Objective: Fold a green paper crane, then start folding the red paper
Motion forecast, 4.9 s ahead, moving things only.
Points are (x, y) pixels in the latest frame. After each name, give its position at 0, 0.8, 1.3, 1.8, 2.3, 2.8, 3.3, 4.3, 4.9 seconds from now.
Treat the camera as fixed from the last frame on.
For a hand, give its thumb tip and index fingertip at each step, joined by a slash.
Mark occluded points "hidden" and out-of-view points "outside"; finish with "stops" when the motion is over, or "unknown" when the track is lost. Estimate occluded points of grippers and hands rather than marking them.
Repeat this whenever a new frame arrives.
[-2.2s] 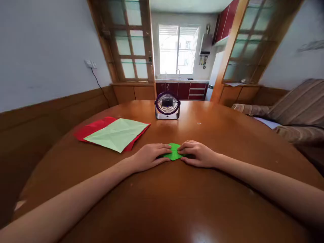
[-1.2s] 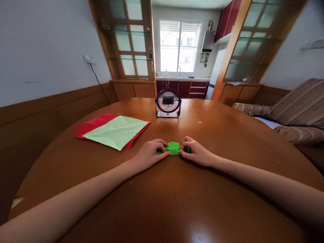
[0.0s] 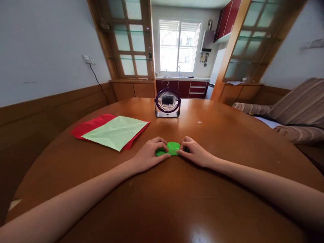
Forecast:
left hand: (170, 154)/(168, 154) (168, 152)/(169, 150) (172, 161)/(176, 156) (172, 162)/(176, 158) (171, 162)/(176, 158) (171, 160)/(175, 159) (168, 160)/(171, 159) (162, 156)/(162, 157) (164, 154)/(162, 156)
right hand: (178, 151)/(183, 154) (178, 151)/(183, 154) (178, 151)/(183, 154) (183, 147)/(183, 150) (187, 159)/(176, 158) (186, 162)/(175, 157) (189, 162)/(181, 159) (172, 160)/(165, 159) (172, 159)/(165, 159)

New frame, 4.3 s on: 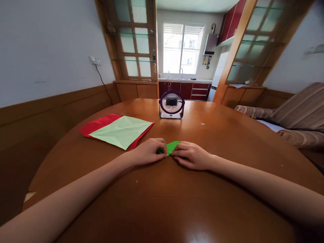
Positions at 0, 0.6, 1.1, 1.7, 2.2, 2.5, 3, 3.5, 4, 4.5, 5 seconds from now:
left hand: (167, 155)/(167, 157) (169, 154)/(167, 155) (168, 154)/(166, 154) (168, 155)/(166, 152) (166, 154)/(166, 150) (172, 153)/(168, 152) (170, 154)/(167, 151) (166, 154)/(162, 150) (169, 154)/(163, 150) (169, 154)/(167, 146) (167, 151)/(169, 134)
right hand: (177, 159)/(170, 158) (176, 158)/(169, 158) (177, 159)/(169, 158) (177, 160)/(171, 158) (179, 160)/(170, 158) (180, 159)/(171, 159) (185, 160)/(178, 159) (187, 159)/(182, 159) (190, 158)/(189, 161) (190, 150)/(190, 154) (181, 147)/(181, 147)

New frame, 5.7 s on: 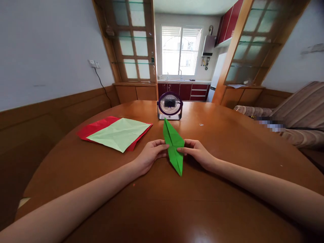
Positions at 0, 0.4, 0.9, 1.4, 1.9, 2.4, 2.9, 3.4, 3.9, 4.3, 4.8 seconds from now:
bright green folded origami paper: (174, 147) (171, 150) (170, 156) (173, 154) stops
left hand: (172, 146)/(170, 146) (170, 146)/(174, 144) (168, 150)/(170, 148) (171, 162)/(172, 159) (170, 156)/(166, 160) (170, 154)/(169, 153) (171, 154)/(169, 154) (170, 154)/(168, 155) (172, 155)/(167, 155) (168, 156)/(168, 155) (165, 159)/(173, 157)
right hand: (178, 150)/(178, 150) (185, 143)/(184, 135) (179, 157)/(172, 152) (182, 159)/(175, 157) (179, 156)/(181, 158) (176, 151)/(182, 155) stops

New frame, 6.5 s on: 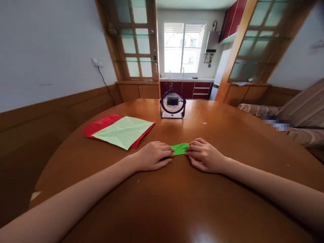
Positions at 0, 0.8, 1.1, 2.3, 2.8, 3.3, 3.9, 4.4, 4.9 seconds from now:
left hand: (172, 161)/(175, 159) (175, 154)/(176, 153) (175, 154)/(175, 154) (174, 149)/(171, 150) (173, 150)/(173, 148) (174, 151)/(174, 148) (174, 151)/(171, 153) (173, 151)/(171, 154) (171, 149)/(168, 149)
right hand: (190, 157)/(185, 158) (191, 157)/(183, 154) (184, 155)/(179, 152) (179, 147)/(181, 150) (180, 148)/(175, 145) (181, 150)/(182, 147) (181, 150)/(177, 148) (182, 149)/(178, 151) (183, 146)/(180, 147)

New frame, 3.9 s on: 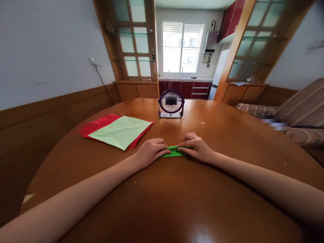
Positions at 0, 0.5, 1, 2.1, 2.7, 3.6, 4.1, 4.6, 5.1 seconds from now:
bright green folded origami paper: (173, 151) (173, 153) (172, 148) (171, 141) (172, 141) (172, 149) (172, 150) (172, 147) (172, 144)
left hand: (172, 151)/(169, 153) (171, 152)/(169, 155) (168, 149)/(166, 149) (165, 138)/(164, 138) (165, 139)/(162, 141) (170, 150)/(170, 150) (172, 150)/(171, 153) (170, 145)/(164, 148) (165, 139)/(163, 140)
right hand: (179, 150)/(175, 148) (180, 149)/(176, 151) (181, 146)/(177, 147) (182, 142)/(180, 142) (182, 142)/(180, 143) (182, 148)/(177, 149) (180, 150)/(176, 151) (181, 148)/(177, 149) (182, 146)/(179, 147)

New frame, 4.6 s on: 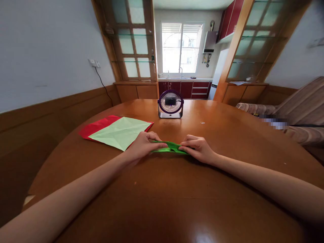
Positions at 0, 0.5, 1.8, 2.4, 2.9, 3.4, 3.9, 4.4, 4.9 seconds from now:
bright green folded origami paper: (171, 148) (171, 144) (172, 151) (171, 148) (168, 147) (172, 145) (171, 145) (171, 145) (166, 141)
left hand: (169, 146)/(163, 148) (164, 140)/(162, 141) (168, 148)/(167, 153) (167, 148)/(168, 149) (170, 148)/(169, 148) (172, 146)/(173, 144) (174, 146)/(171, 145) (177, 146)/(171, 142) (171, 141)/(163, 137)
right hand: (181, 149)/(177, 150) (182, 146)/(179, 148) (179, 150)/(176, 150) (182, 146)/(179, 146) (188, 131)/(186, 126) (175, 145)/(176, 143) (179, 142)/(182, 142) (175, 146)/(173, 144) (170, 146)/(174, 146)

